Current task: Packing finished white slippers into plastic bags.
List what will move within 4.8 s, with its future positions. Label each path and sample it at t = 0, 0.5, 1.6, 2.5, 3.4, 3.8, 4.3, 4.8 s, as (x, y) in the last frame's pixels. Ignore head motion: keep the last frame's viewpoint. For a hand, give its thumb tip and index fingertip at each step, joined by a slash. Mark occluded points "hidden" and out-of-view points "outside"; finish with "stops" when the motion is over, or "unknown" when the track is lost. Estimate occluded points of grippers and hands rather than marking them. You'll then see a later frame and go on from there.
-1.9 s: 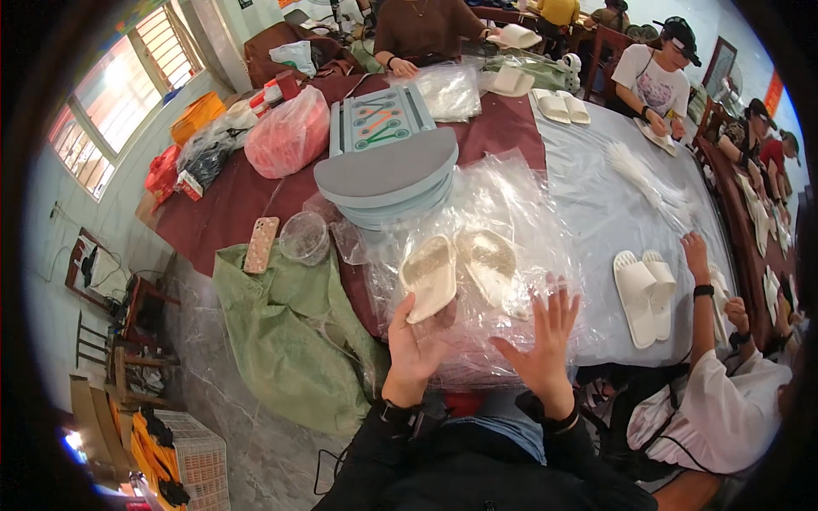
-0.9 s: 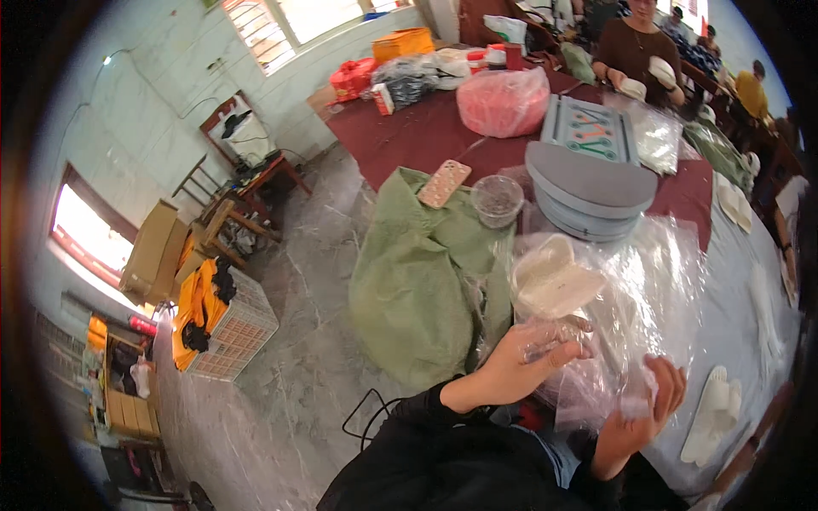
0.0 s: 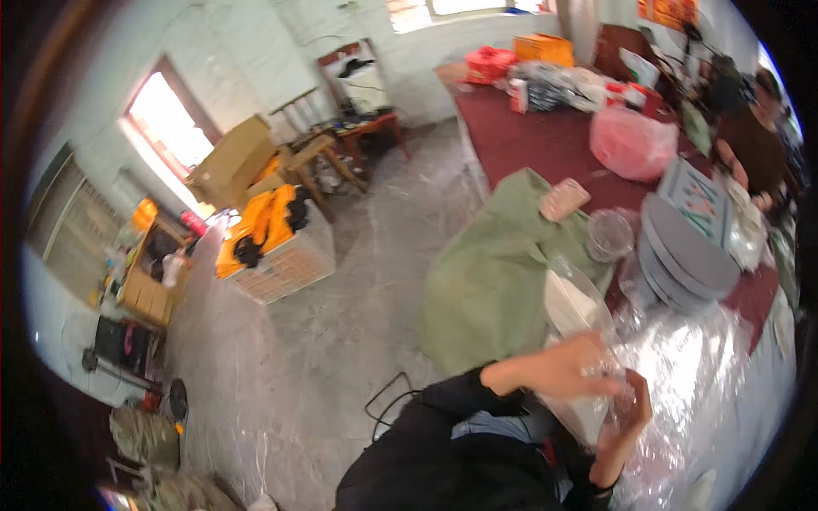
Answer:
pair of white slippers in clear plastic bag: (582, 339) (588, 312) (522, 292) stops
pair of white slippers: (690, 506) (690, 506) (690, 506) hidden (622, 461) (634, 450) (629, 458) (624, 471)
green woven sack: (498, 278) (494, 273) (545, 294) stops
left hand: (607, 375)/(608, 370) (519, 312)/(509, 296) (625, 394)/(644, 371) (621, 414)/(628, 389) (638, 396)/(660, 382) (643, 394)/(655, 376) (642, 401)/(659, 388) (649, 409)/(672, 399)
right hand: (613, 396)/(622, 372) (624, 391)/(635, 367) (640, 440)/(664, 428) unknown

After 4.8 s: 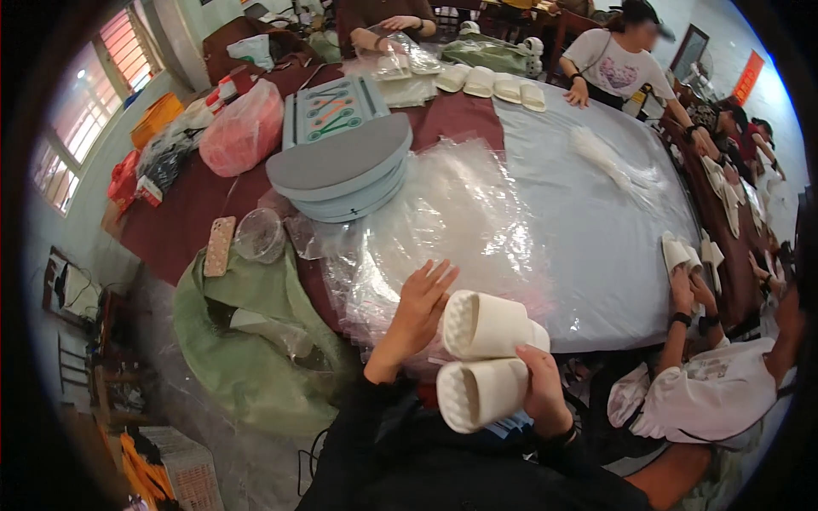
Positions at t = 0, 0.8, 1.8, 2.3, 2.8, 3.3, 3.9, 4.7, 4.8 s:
pair of white slippers: (491, 360) (511, 332) (495, 263) (485, 261) (413, 264) (416, 264) (421, 275) (429, 260) (430, 257)
clear plastic bag: (441, 243) (434, 248) (465, 254) (474, 256) (428, 273) (420, 272) (417, 283) (421, 271) (421, 267)
left hand: (447, 298)/(457, 270) (457, 294)/(462, 261) (470, 385)/(483, 339) (473, 350)/(468, 319) (416, 307)/(429, 294) (431, 330)/(441, 320) (394, 315)/(425, 313) (403, 345)/(409, 331) (407, 340)/(416, 328)
right hand: (520, 349)/(503, 349) (538, 332)/(513, 317) (492, 300)/(500, 267) (510, 315)/(498, 281) (474, 363)/(487, 318) (453, 353)/(502, 288) (463, 348)/(447, 317) (437, 379)/(438, 368) (438, 380)/(440, 369)

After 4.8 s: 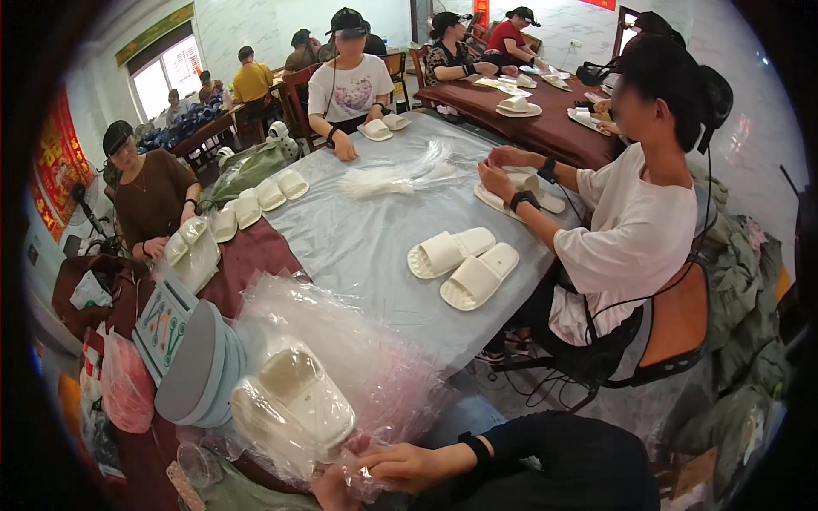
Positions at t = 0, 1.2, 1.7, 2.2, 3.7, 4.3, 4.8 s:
pair of white slippers: (294, 404) (308, 382) (311, 377) (311, 376) (309, 378) (305, 381) (322, 395)
clear plastic bag: (300, 411) (314, 388) (319, 382) (318, 382) (315, 383) (312, 386) (329, 400)
left hand: (343, 466)/(341, 452) (365, 427)/(361, 415) (356, 412)/(361, 398) (360, 409)/(370, 397) (362, 413)/(372, 405) (342, 426)/(358, 415) (371, 431)/(394, 434)
right hand: (379, 481)/(368, 475) (380, 431)/(369, 416) (385, 405)/(378, 397) (391, 409)/(389, 417) (375, 414)/(376, 412) (369, 419)/(370, 410) (387, 409)/(374, 424)

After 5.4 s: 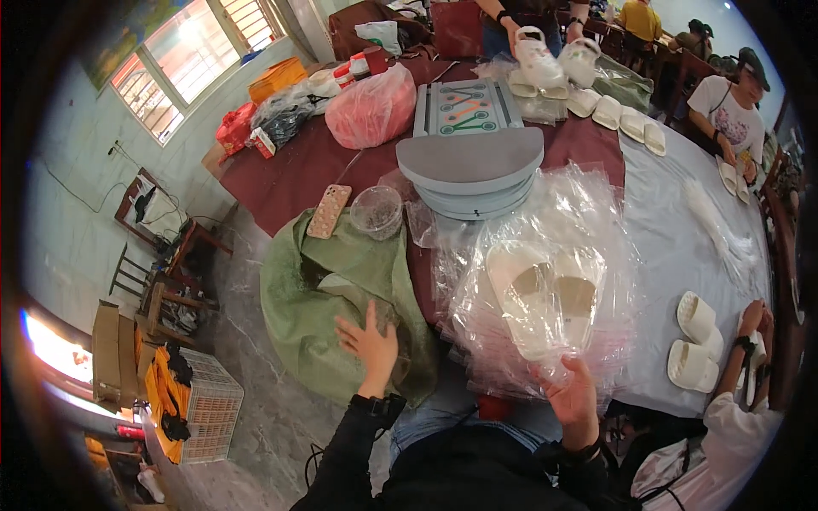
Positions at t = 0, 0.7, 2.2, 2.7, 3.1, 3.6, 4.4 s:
pair of white slippers: (547, 296) (476, 284) hidden hidden hidden hidden hidden
clear plastic bag: (547, 307) (476, 292) hidden hidden hidden hidden hidden
green woven sack: (343, 307) (342, 312) (359, 310) stops
left hand: (390, 326)/(369, 305) (343, 349)/(307, 344) (532, 342)/(533, 314) (519, 339)/(521, 318) (537, 343)/(542, 313) (543, 336)/(550, 299) (536, 347)/(551, 297)
right hand: (569, 358)/(560, 341) (495, 378)/(501, 339) (519, 329)/(539, 305) (524, 325)/(540, 304) (548, 326)/(548, 316) (550, 316)/(559, 293) (691, 343)/(711, 348)

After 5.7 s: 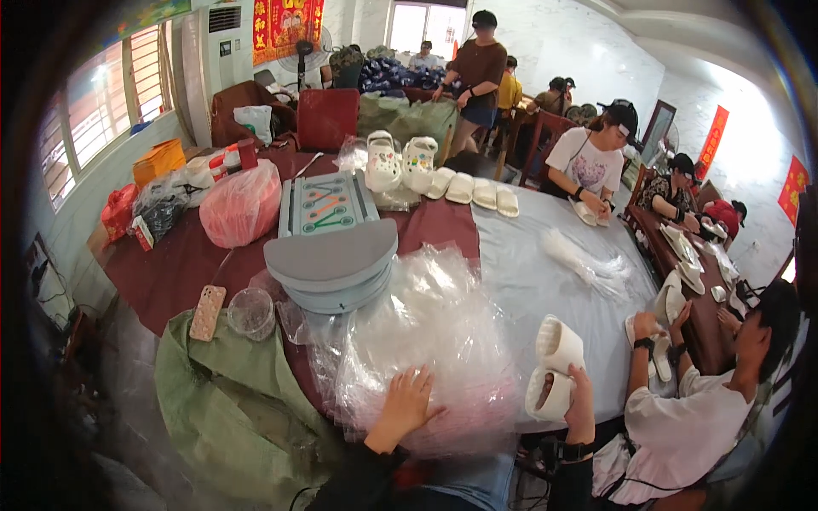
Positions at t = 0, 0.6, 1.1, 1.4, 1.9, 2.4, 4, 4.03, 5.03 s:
pair of white slippers: (556, 370) (501, 450) (489, 455) (496, 436) (514, 415) (514, 405) (503, 366) (504, 365) (480, 356)
clear plastic bag: (428, 345) (413, 340) (423, 342) (424, 339) (416, 338) (425, 342) (449, 331) (450, 329) (437, 315)
left hand: (443, 408)/(432, 374) (433, 394)/(423, 374) (444, 391)/(444, 367) (442, 384)/(443, 365) (443, 379)/(445, 364) (482, 421)/(473, 372) (461, 417)/(488, 400) (462, 419)/(489, 402) (409, 377)/(427, 374)
right hand: (570, 368)/(561, 362) (533, 437)/(515, 428) (519, 444)/(502, 433) (516, 429)/(503, 421) (511, 420)/(505, 410) (518, 414)/(499, 398) (504, 395)/(488, 370) (504, 395)/(489, 368) (496, 376)/(473, 358)

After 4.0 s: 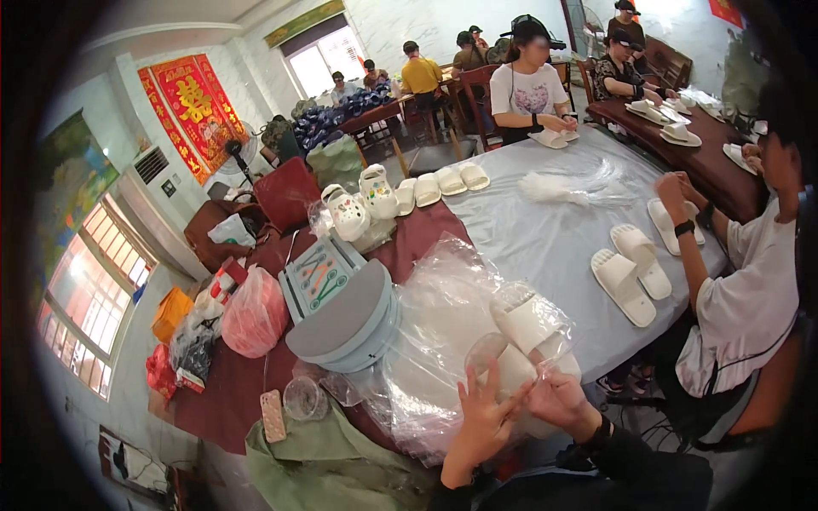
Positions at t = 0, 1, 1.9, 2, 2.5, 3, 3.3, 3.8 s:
pair of white slippers: (524, 344) (500, 346) (484, 348) (473, 350) (464, 356) (464, 347) stops
clear plastic bag: (473, 328) (459, 319) (484, 345) (479, 348) (472, 353) stops
left hand: (516, 407)/(532, 381) (459, 388)/(477, 376) (472, 400)/(482, 395) (468, 398)/(478, 389) (471, 357)/(484, 347) (461, 393)/(474, 381) stops
right hand: (542, 368)/(519, 349) (529, 353)/(500, 347) (514, 410)/(499, 402) (518, 428)/(507, 417) outside outside outside outside

